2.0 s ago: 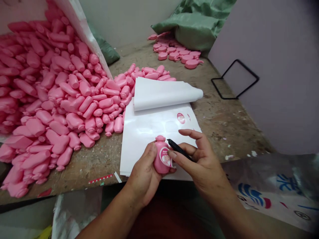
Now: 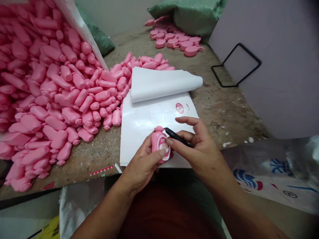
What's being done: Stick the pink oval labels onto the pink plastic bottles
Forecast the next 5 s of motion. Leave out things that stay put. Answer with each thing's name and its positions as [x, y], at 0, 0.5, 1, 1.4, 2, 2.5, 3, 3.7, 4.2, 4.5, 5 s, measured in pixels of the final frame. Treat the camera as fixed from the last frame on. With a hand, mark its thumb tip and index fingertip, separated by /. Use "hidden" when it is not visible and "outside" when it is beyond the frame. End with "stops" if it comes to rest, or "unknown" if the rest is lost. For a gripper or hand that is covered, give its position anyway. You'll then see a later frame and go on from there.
pink plastic bottle: [159, 145] [157, 144] [161, 151] [161, 153] [155, 146] [148, 143] [148, 143] [146, 141] [146, 140] [149, 142] [149, 145]
black tweezers: [177, 137] [181, 144] [184, 136] [179, 133] [182, 136] [171, 158] [165, 159] [164, 156] [169, 155] [172, 165] [182, 153]
pink oval label: [164, 148] [159, 148] [163, 156] [163, 154] [155, 147] [148, 143] [149, 143] [148, 141] [148, 141] [151, 143] [151, 145]
left hand: [169, 148]/[164, 129] [170, 159]/[162, 130] [175, 168]/[170, 139] [168, 154]/[167, 138] [148, 134]/[157, 131] [139, 134]/[149, 131] [139, 133]/[149, 129] [140, 132]/[145, 126] [139, 131]/[145, 125] [139, 132]/[149, 128] [144, 134]/[151, 130]
right hand: [165, 138]/[175, 121] [175, 141]/[175, 126] [163, 140]/[169, 137] [158, 138]/[163, 134] [165, 139]/[166, 132] [168, 157]/[156, 147] [166, 156]/[158, 155] [162, 156]/[153, 152] [164, 154]/[153, 149] [160, 155]/[153, 156] [163, 148]/[162, 155]

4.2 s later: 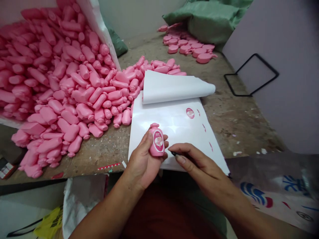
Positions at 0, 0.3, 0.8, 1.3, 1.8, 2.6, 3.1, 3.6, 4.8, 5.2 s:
pink plastic bottle: [157, 141] [159, 143] [160, 145] [160, 145] [160, 143] [160, 143] [161, 143] [159, 147] [139, 173] [141, 172]
black tweezers: [182, 156] [185, 166] [197, 155] [177, 176] [198, 163] [196, 179] [204, 172] [195, 160] [153, 203] [153, 199]
pink oval label: [159, 141] [162, 144] [162, 146] [162, 145] [162, 143] [162, 143] [162, 144] [159, 149] [140, 175] [142, 173]
left hand: [151, 131]/[157, 126] [151, 132]/[161, 129] [156, 134]/[163, 131] [154, 135]/[159, 131] [155, 132]/[161, 129] [153, 132]/[162, 129] [153, 132]/[163, 129] [150, 136]/[161, 132] [128, 163]/[137, 154] [131, 162]/[139, 153]
right hand: [176, 155]/[165, 149] [172, 156]/[166, 156] [176, 149]/[175, 155] [173, 154]/[166, 157] [175, 153]/[169, 152] [179, 162]/[165, 159] [179, 159]/[173, 156] [180, 155]/[177, 146] [152, 203]/[146, 198] [153, 200]/[149, 192]

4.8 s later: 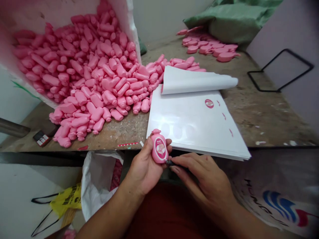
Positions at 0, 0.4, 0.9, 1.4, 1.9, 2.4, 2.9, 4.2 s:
pink plastic bottle: [159, 147] [161, 147] [162, 148] [166, 152] [166, 155] [168, 155] [168, 155] [168, 152]
black tweezers: [175, 165] [175, 164] [176, 163] [182, 163] [181, 166] [183, 169] [190, 156] [205, 159]
pink oval label: [160, 149] [162, 148] [163, 149] [167, 153] [167, 156] [170, 155] [169, 151] [177, 149]
left hand: [149, 137]/[157, 132] [153, 137]/[160, 131] [155, 138]/[163, 132] [161, 140]/[169, 137] [164, 143]/[171, 140] [164, 143]/[172, 140] [165, 143]/[172, 139] [167, 140]/[171, 136]
right hand: [175, 164]/[169, 161] [176, 163]/[170, 159] [179, 161]/[173, 159] [181, 163]/[166, 161] [179, 168]/[167, 162] [182, 164]/[170, 164] [175, 155]/[174, 161] [184, 153]/[183, 155]

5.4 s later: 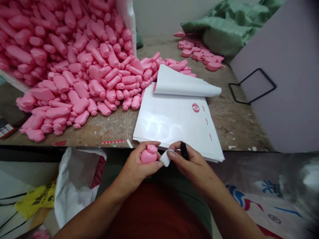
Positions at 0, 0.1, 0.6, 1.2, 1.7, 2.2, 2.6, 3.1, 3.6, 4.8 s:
pink plastic bottle: [149, 155] [149, 156] [149, 161] [149, 164] [151, 155] [145, 157] [148, 156] [155, 160] [162, 169] [170, 134]
black tweezers: [184, 151] [185, 152] [181, 162] [188, 159] [182, 157] [192, 158] [187, 157] [203, 168] [261, 190] [230, 162]
pink oval label: [165, 158] [165, 158] [163, 159] [170, 157] [168, 160] [163, 154] [166, 160] [175, 164] [233, 179] hidden
left hand: [165, 162]/[160, 146] [165, 162]/[160, 148] [167, 160]/[157, 148] [166, 159]/[158, 144] [166, 158]/[160, 146] [162, 154]/[151, 144] [167, 160]/[156, 148] [177, 165]/[166, 152] [185, 171]/[166, 150] [174, 122]/[176, 123]
right hand: [166, 150]/[169, 154] [167, 150]/[169, 154] [168, 155]/[165, 156] [171, 154]/[164, 157] [167, 156]/[160, 147] [173, 162]/[172, 145] [170, 155]/[171, 160] [180, 166]/[182, 168] [236, 173]/[234, 172] [220, 153]/[222, 152]

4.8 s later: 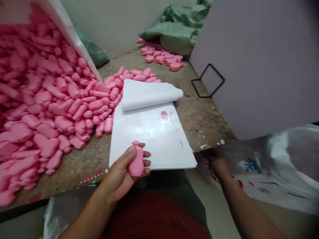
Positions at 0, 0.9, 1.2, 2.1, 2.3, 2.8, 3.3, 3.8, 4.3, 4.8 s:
pink plastic bottle: [136, 160] [177, 182] [153, 175] [137, 166] [141, 167] [139, 163] [156, 137] [168, 138] stops
black tweezers: [211, 153] [226, 189] [221, 189] [180, 194] [192, 173] [225, 167] [234, 135] [176, 124] [175, 124] [177, 124]
pink oval label: hidden [202, 191] [171, 185] [154, 163] [163, 168] [204, 163] hidden hidden hidden hidden
left hand: [137, 147]/[142, 145] [193, 198]/[186, 184] [173, 184]/[161, 174] [152, 160]/[145, 151] [160, 165]/[150, 156] [155, 159]/[145, 149] [164, 140]/[164, 132] [158, 139]/[167, 135] [159, 140]/[167, 136] [157, 140]/[166, 137]
right hand: [201, 147]/[203, 145] [199, 192]/[204, 184] [185, 194]/[184, 180] [176, 176]/[158, 164] [167, 169]/[167, 171] [214, 160]/[210, 162] [228, 137]/[222, 128] [172, 122]/[170, 123] stops

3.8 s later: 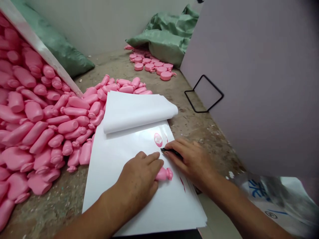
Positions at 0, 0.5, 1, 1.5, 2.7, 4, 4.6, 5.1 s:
pink plastic bottle: [162, 175] [164, 176] [163, 175] [162, 174] [159, 152] [140, 174] [170, 204] outside
black tweezers: [172, 153] [170, 153] [174, 153] [176, 152] [169, 135] [196, 196] outside outside
left hand: [149, 178]/[162, 168] [151, 179]/[162, 169] [149, 179]/[161, 171] [148, 178]/[161, 170] [148, 156]/[162, 145] [168, 183]/[155, 167] [214, 235]/[188, 186] outside
right hand: [167, 150]/[165, 151] [169, 150]/[166, 152] [168, 150]/[164, 150] [170, 150]/[162, 145] [165, 133]/[163, 136] [185, 185]/[174, 185] [237, 233]/[214, 223] outside/[294, 229]

